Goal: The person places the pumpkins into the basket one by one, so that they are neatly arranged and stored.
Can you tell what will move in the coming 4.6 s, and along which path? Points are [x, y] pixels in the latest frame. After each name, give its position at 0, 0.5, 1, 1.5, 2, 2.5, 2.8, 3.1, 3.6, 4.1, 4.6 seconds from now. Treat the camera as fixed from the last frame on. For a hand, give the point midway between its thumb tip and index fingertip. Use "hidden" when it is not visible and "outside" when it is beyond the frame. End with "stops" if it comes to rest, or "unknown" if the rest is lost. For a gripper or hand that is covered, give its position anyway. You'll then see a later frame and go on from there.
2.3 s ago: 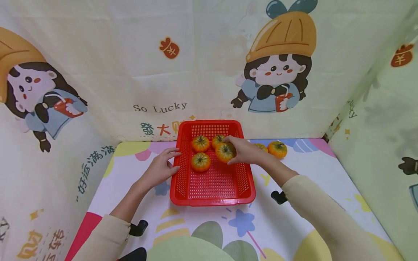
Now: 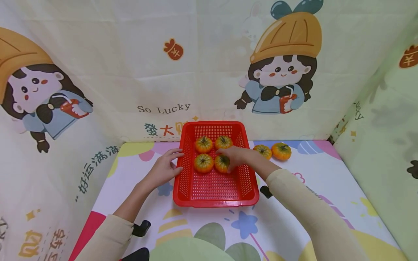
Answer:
right hand: [221, 164] [225, 162] [236, 155] [258, 148] [283, 146] [287, 147] [285, 148] [283, 149] [283, 150] [285, 148] [286, 144]

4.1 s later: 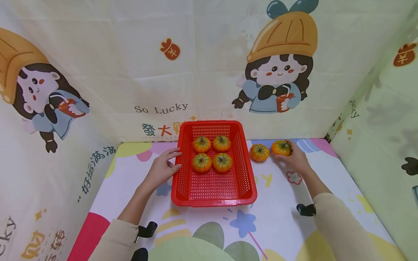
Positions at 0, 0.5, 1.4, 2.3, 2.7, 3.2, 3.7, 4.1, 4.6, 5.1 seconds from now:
small orange pumpkin: [281, 149] [282, 143] [259, 149] [214, 174] [206, 182] [202, 187] stops
right hand: [282, 147] [283, 143] [259, 150] [213, 176] [204, 184] [200, 190] [198, 190] [198, 189] [204, 184] [222, 171]

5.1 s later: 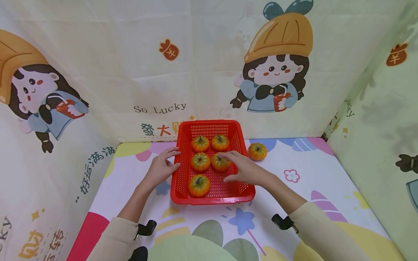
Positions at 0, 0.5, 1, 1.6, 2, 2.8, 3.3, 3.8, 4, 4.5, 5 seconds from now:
small orange pumpkin: [257, 152] [257, 152] [257, 152] [257, 151] [257, 151] [259, 150] [261, 147] [254, 149] [247, 151] [233, 158] [223, 166]
right hand: [220, 170] [241, 153] [254, 146] [258, 149] [258, 150] [259, 150] [261, 147] [254, 151] [248, 154] [231, 162] [221, 171]

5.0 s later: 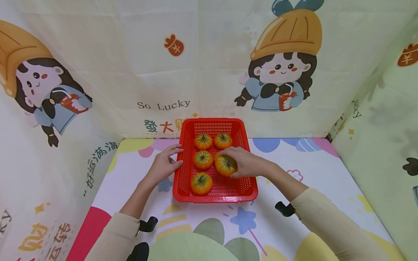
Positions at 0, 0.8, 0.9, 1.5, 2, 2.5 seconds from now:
small orange pumpkin: [226, 165] [223, 180] stops
right hand: [223, 169] [221, 184] stops

